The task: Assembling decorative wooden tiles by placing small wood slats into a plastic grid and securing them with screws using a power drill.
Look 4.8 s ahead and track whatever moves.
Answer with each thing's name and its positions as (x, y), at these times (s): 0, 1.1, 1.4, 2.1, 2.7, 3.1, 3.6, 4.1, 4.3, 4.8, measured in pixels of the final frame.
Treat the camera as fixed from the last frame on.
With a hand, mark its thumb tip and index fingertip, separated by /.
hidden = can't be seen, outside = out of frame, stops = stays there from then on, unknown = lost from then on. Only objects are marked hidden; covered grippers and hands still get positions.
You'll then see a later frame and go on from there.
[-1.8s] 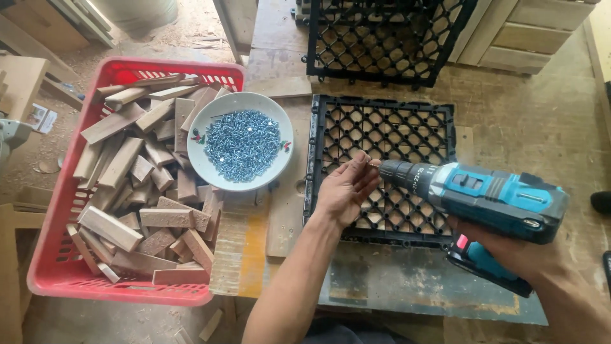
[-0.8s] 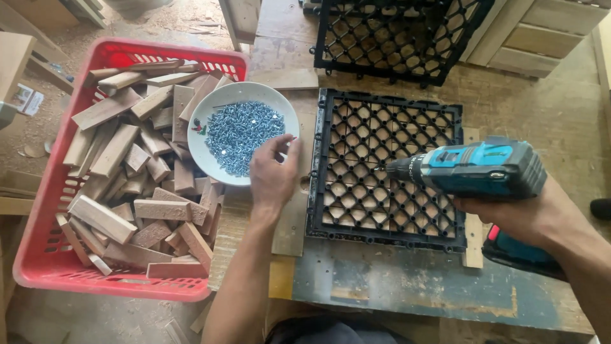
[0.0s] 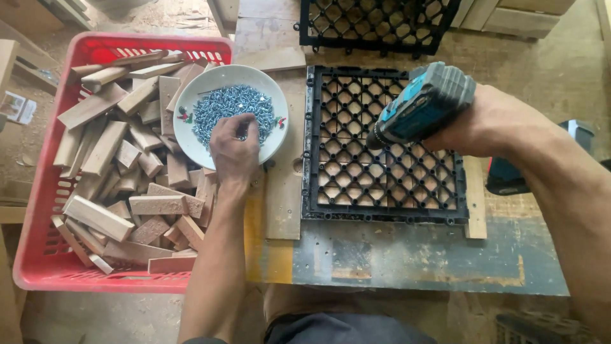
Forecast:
blue cordless drill: (427, 105) (516, 248) (531, 235) (495, 212) (466, 192) (442, 172) (523, 253) (543, 190) (527, 187) (562, 198)
small metal screw: hidden (372, 163) (383, 176) (378, 187) hidden hidden hidden hidden hidden hidden
left hand: (254, 121)/(254, 117) (362, 157)/(367, 161) (371, 159)/(380, 176) (375, 192)/(349, 159) (374, 192)/(348, 160) (373, 190)/(349, 160) (371, 192)/(348, 159) (371, 188)/(349, 161) (365, 187)/(348, 161) (350, 231)/(349, 162)
right hand: (423, 149)/(421, 119) (450, 227)/(466, 188) (474, 232)/(484, 187) (461, 219)/(465, 194) (452, 209)/(453, 177) (448, 202)/(448, 180) (478, 232)/(451, 178) (522, 186)/(517, 148) (531, 188)/(500, 151) (441, 240)/(438, 177)

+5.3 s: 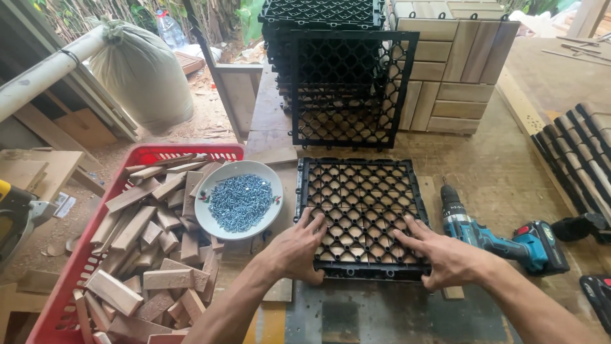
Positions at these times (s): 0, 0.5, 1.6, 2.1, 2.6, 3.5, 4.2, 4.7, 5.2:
black plastic grid tile with wooden slats: (361, 216) (362, 214) (372, 119) (360, 114) (373, 69) (414, 154) (451, 144) (548, 185) outside
left hand: (322, 278)/(328, 221) (321, 279)/(320, 240) (319, 134)/(297, 113) (316, 143)/(304, 126) (300, 96)/(292, 87) (326, 199)/(324, 166) (352, 183)/(351, 150) (426, 197)/(427, 168) (530, 185)/(517, 165)
right hand: (430, 280)/(392, 229) (432, 277)/(391, 229) (420, 105)/(436, 99) (394, 157)/(411, 135) (437, 114)/(443, 95) (479, 232)/(484, 203) (515, 234)/(523, 201) (609, 300)/outside outside

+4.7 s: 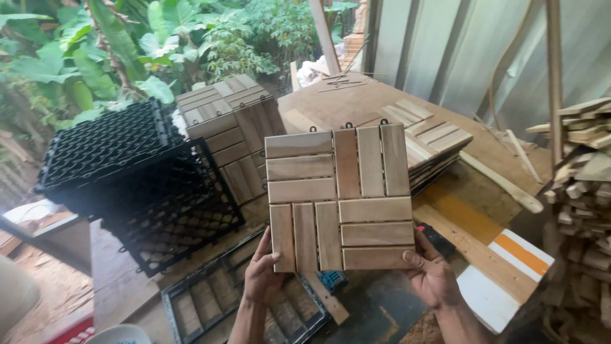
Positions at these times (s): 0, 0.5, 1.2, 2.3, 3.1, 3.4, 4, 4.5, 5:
black plastic grid tile with wooden slats: (339, 200) (403, 175) (407, 125) (402, 125) hidden hidden hidden hidden hidden
left hand: (278, 255)/(271, 228) (334, 203)/(324, 191) (407, 171)/(384, 155) (283, 279)/(277, 262) outside outside outside outside outside
right hand: (409, 254)/(409, 223) (455, 237)/(464, 213) (417, 171)/(441, 167) (349, 255)/(344, 233) (324, 241)/(306, 229) unknown

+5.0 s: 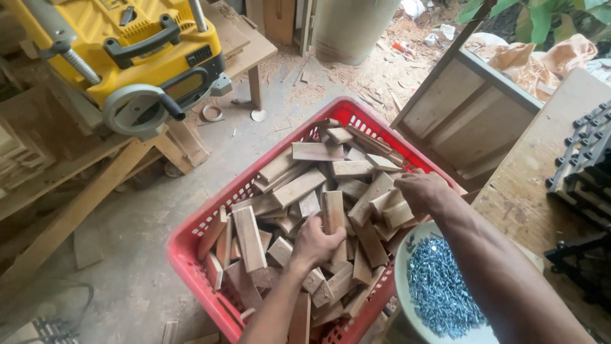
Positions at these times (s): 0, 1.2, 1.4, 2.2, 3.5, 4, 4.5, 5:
pale wooden slat: (401, 210) (339, 228) (332, 234) (319, 303) stops
brown wooden slat: hidden hidden hidden hidden (351, 254) (328, 275) (322, 265) (332, 310)
left hand: (347, 234)/(335, 232) (323, 177)/(310, 155) (312, 209)/(306, 206) (317, 193)/(279, 151) (300, 280)/(284, 257) (300, 289)/(277, 266) (280, 290)/(268, 273) outside/(339, 329)
right hand: (417, 207)/(402, 188) (355, 233)/(340, 214) (347, 221)/(336, 197) (312, 275)/(308, 261) (324, 277)/(328, 274) (316, 326)/(318, 289) (339, 318)/(340, 285) outside/(353, 343)

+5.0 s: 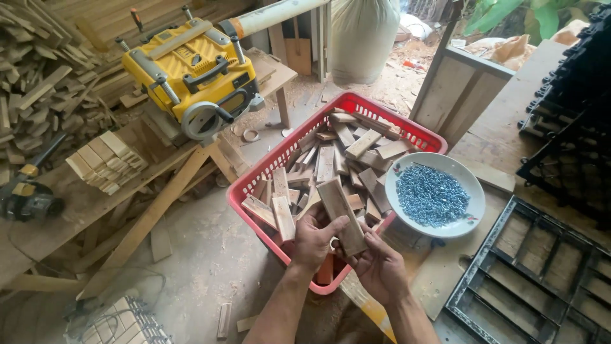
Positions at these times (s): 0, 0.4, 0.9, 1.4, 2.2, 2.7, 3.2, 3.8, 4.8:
pale wooden slat: (339, 237) (339, 237) (335, 229) (413, 244) (506, 281) (508, 273) (519, 279) (526, 285) (526, 285)
brown wooden slat: (341, 216) (352, 201) stops
left hand: (344, 216)/(339, 204) (327, 228)/(314, 213) (319, 237)/(322, 243) (394, 253)/(386, 267) (507, 302)/(495, 259) (514, 309)/(495, 263) (417, 289)/(421, 271) (331, 252)/(339, 241) (455, 290)/(439, 254)
right hand: (366, 237)/(352, 219) (346, 221)/(350, 199) (355, 243)/(358, 222) (467, 260)/(465, 236) (540, 314)/(549, 291) (545, 311)/(545, 298) (547, 307)/(553, 295) (379, 268)/(380, 249) (474, 325)/(496, 298)

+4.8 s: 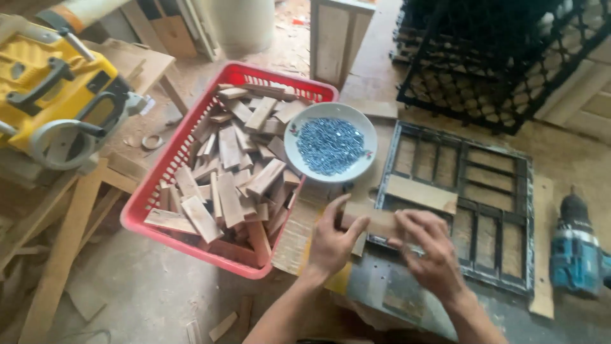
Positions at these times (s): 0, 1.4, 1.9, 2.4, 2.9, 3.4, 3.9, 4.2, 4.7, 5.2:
two-tone wooden slat: (370, 220) (421, 214) stops
light wooden slat: (230, 198) (216, 195) (204, 214) (233, 193) (275, 204) (482, 208) (425, 229) (423, 226) (486, 223) (486, 223)
tan wooden slat: hidden hidden (227, 192) (202, 190) (209, 208) (302, 197) (343, 191) (372, 206) (469, 255) (476, 233)
left hand: (365, 223)/(346, 196) (238, 215)/(237, 189) (221, 223)/(213, 214) (201, 220)/(193, 212) (202, 226)/(201, 213) (298, 215)/(289, 196) (335, 213)/(333, 190) (362, 227)/(362, 205) (440, 259)/(462, 245) (443, 235)/(438, 195)
right hand: (390, 245)/(398, 215) (268, 225)/(260, 204) (222, 239)/(225, 202) (259, 187)/(234, 201) (300, 201)/(275, 207) (468, 235)/(487, 213) (422, 258)/(417, 236) (423, 259)/(411, 235) (483, 278)/(506, 256) (462, 263)/(485, 239)

